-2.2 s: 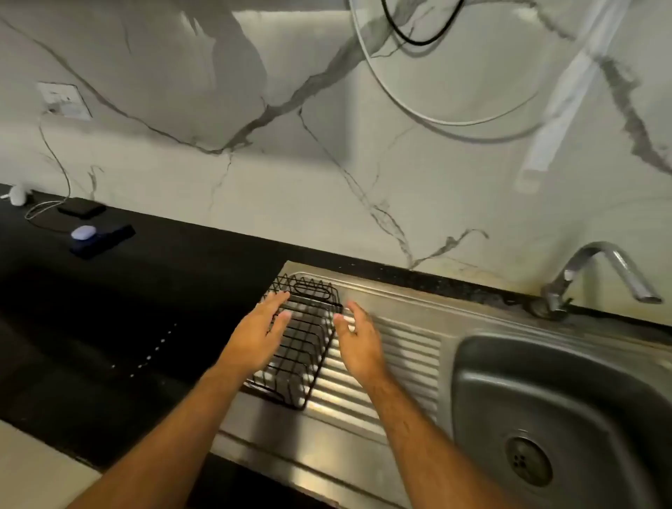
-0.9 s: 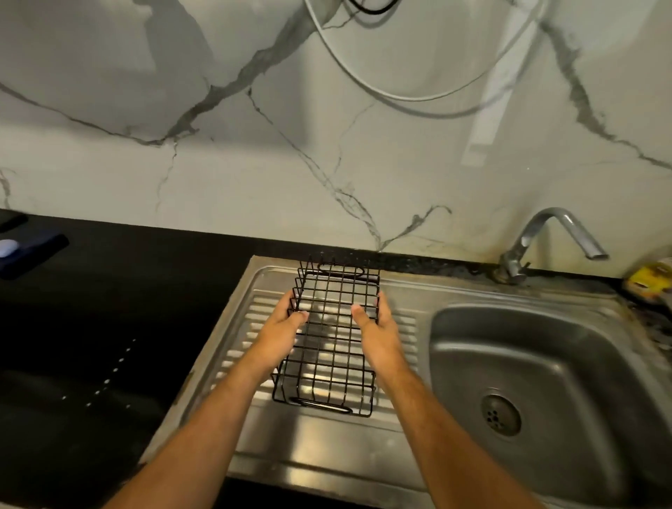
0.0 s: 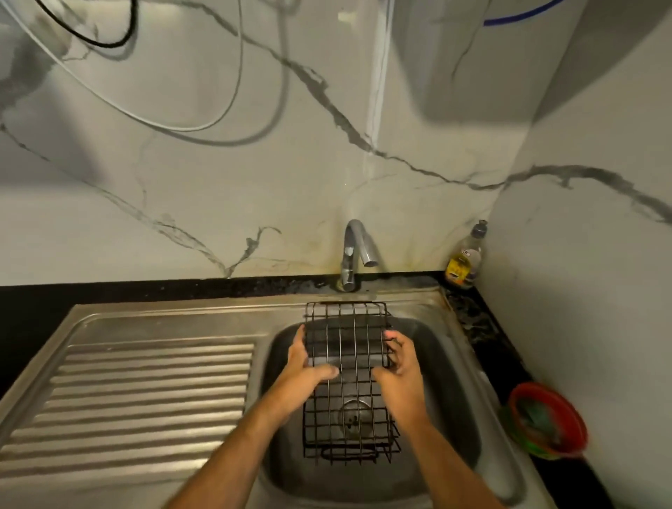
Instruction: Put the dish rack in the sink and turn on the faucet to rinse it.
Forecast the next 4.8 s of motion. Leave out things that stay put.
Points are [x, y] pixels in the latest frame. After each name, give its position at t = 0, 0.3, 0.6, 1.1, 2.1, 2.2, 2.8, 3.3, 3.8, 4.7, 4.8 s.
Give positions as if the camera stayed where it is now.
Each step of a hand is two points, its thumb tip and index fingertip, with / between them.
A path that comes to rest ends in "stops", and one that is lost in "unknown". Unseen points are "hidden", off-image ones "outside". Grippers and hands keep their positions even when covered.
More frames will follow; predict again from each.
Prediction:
black wire dish rack: [349, 380] [353, 370] [358, 362] [358, 357] [364, 357] [364, 358] [364, 361] [368, 351] [372, 345] [356, 341] [353, 341]
left hand: [341, 375]/[313, 327] [351, 351]/[332, 326] [355, 341]/[334, 332] [348, 343]/[329, 325] [356, 351]/[331, 327] [357, 353]/[331, 328] [361, 358]/[330, 326] [374, 349]/[345, 313] [378, 352]/[343, 301] [348, 364]/[331, 331] [347, 364]/[326, 334]
right hand: [375, 374]/[384, 333] [383, 374]/[387, 331] [390, 344]/[392, 319] [370, 276]/[366, 270] [344, 278]/[346, 281] [340, 284]/[340, 286] [389, 294]/[386, 287] [395, 308]/[396, 316] [402, 315]/[403, 317] [364, 301]/[368, 306] [359, 299]/[365, 305]

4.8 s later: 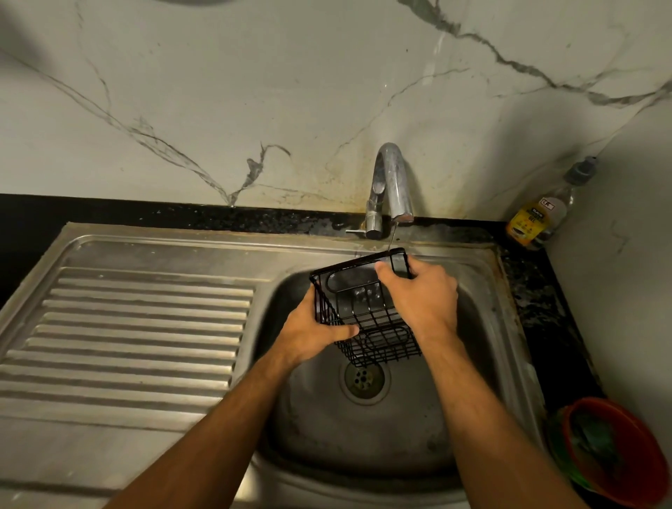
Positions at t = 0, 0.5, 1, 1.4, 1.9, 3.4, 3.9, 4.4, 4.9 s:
black wire dish rack: [368, 307] [359, 303] [373, 308] [373, 309] [361, 322] [358, 337] [362, 337] [356, 340] [356, 323]
left hand: [356, 334]/[336, 292] [358, 332]/[308, 264] [393, 325]/[365, 246] [371, 317]/[349, 270] [333, 337]/[317, 292] [354, 292]/[372, 283] [365, 276]/[381, 276] [364, 275]/[379, 285] [345, 281]/[358, 291]
right hand: [380, 259]/[388, 265] [370, 253]/[387, 257] [361, 267]/[388, 250] [380, 270]/[397, 250] [383, 301]/[419, 274] [347, 350]/[365, 297] [352, 359]/[367, 304] [375, 322]/[399, 280] [359, 328]/[402, 286]

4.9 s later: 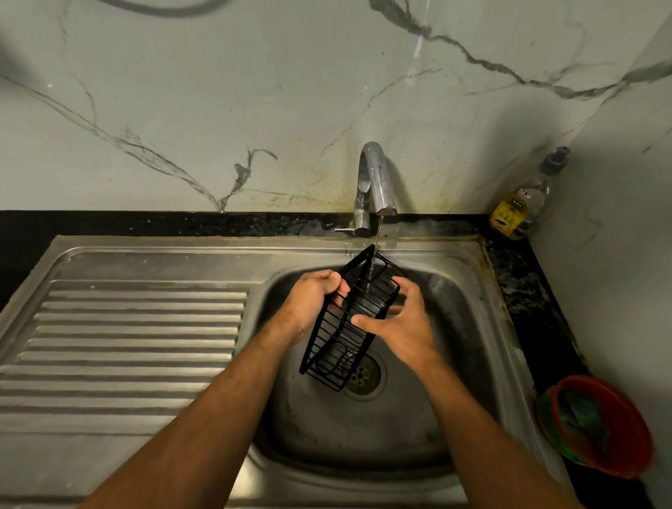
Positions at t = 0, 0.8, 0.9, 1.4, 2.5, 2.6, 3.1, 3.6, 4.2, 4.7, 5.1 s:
black wire dish rack: [349, 318] [350, 323] [348, 321] [349, 318] [355, 321] [358, 320] [372, 321] [379, 330] [389, 341] [385, 335] [382, 324]
left hand: [336, 278]/[349, 286] [354, 273]/[370, 262] [348, 270]/[363, 260] [337, 274]/[351, 264] [352, 297]/[361, 272] [354, 281]/[361, 265] [357, 260]/[378, 259] [338, 234]/[358, 246] [370, 247]/[374, 250] [389, 267]/[372, 254] [383, 284]/[362, 255]
right hand: [352, 323]/[392, 280] [348, 285]/[357, 250] [345, 274]/[351, 243] [373, 265]/[390, 249] [375, 261]/[372, 259] [379, 274]/[370, 270] [367, 301]/[383, 263] [365, 255]/[379, 247] [362, 276]/[376, 252] [377, 292]/[376, 275] [371, 303]/[378, 273]

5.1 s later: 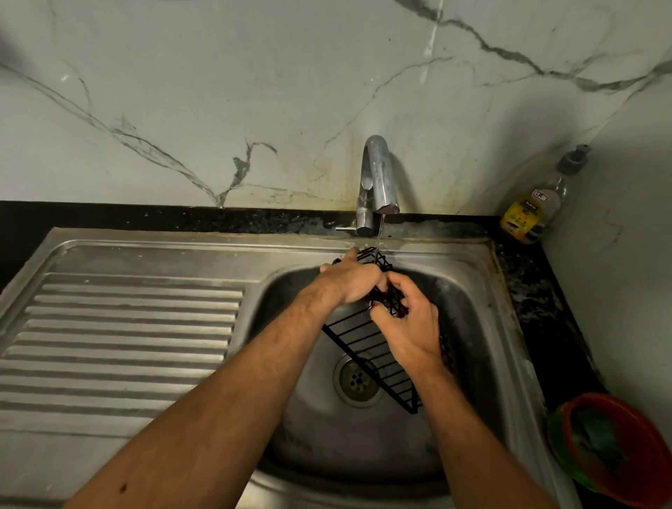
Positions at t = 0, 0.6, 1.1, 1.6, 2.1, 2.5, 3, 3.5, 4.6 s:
black wire dish rack: [382, 330] [368, 318] [361, 319] [373, 310] [378, 310] [372, 313] [357, 320] [347, 325] [350, 331]
left hand: [383, 287]/[363, 256] [375, 293]/[365, 240] [361, 311]/[331, 237] [330, 272]/[346, 273] [371, 251]/[377, 266] [355, 259]/[357, 274] [337, 267]/[337, 283] [291, 287]/[303, 295] [358, 264]/[368, 279]
right hand: [371, 307]/[379, 275] [376, 255]/[381, 231] [336, 277]/[340, 263] [334, 316]/[350, 299] [347, 317]/[364, 294] [329, 323]/[341, 302] [348, 295]/[353, 272] [379, 296]/[411, 266] [348, 309]/[379, 255]

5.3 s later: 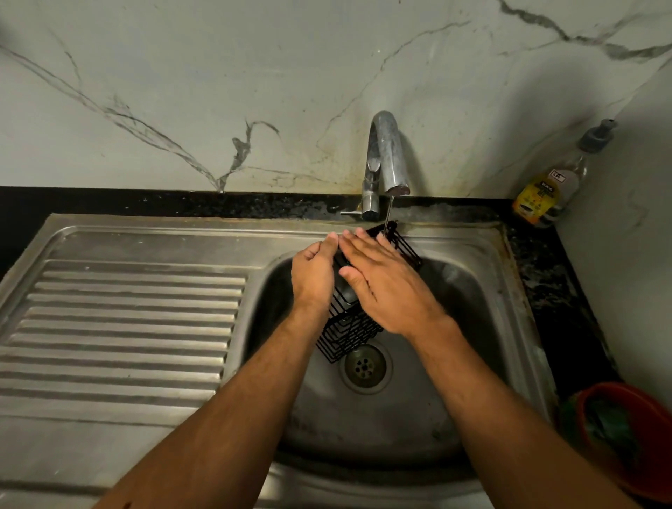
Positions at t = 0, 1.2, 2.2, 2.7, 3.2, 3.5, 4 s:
black wire dish rack: [362, 294] [351, 306] [355, 310] [360, 309] [346, 302] [353, 306] [356, 309]
left hand: [334, 234]/[344, 247] [356, 232]/[358, 247] [302, 241]/[319, 264] [364, 255]/[337, 241] [333, 247]/[317, 253] [329, 251]/[328, 273] [331, 245]/[331, 277]
right hand: [350, 262]/[347, 233] [366, 276]/[374, 242] [399, 271]/[404, 268] [384, 258]/[389, 256] [362, 283]/[370, 258] [344, 328]/[352, 254] [392, 298]/[370, 273]

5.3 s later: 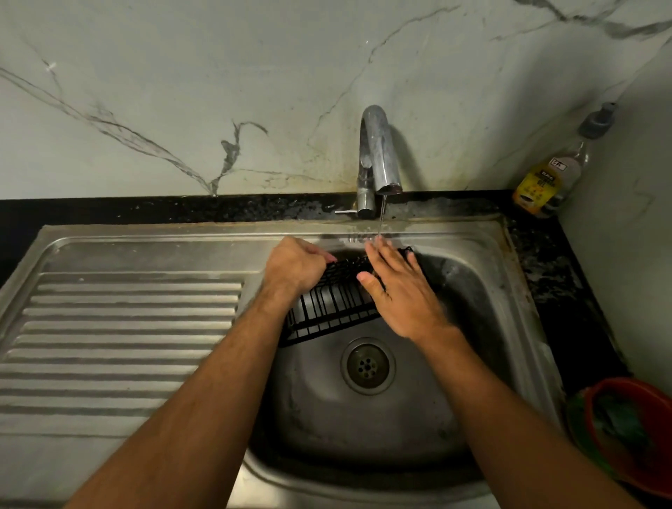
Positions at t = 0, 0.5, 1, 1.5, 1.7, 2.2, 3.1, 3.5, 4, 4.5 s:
black wire dish rack: [346, 294] [349, 302] [337, 310] [372, 300] [373, 296] [369, 304] [363, 302] [357, 298] [358, 302] [353, 306]
left hand: [322, 258]/[336, 258] [313, 275]/[329, 268] [285, 325]/[312, 300] [381, 318]/[354, 258] [367, 311]/[340, 259] [361, 329]/[340, 263] [352, 285]/[343, 248] [330, 274]/[328, 246] [321, 282]/[326, 254] [328, 304]/[329, 265]
right hand: [360, 275]/[368, 242] [354, 277]/[354, 244] [355, 268]/[373, 230] [346, 258]/[353, 236] [335, 265]/[335, 235] [339, 257]/[334, 234] [350, 252]/[358, 228] [388, 286]/[385, 247] [387, 264]/[376, 251] [369, 262]/[361, 226]

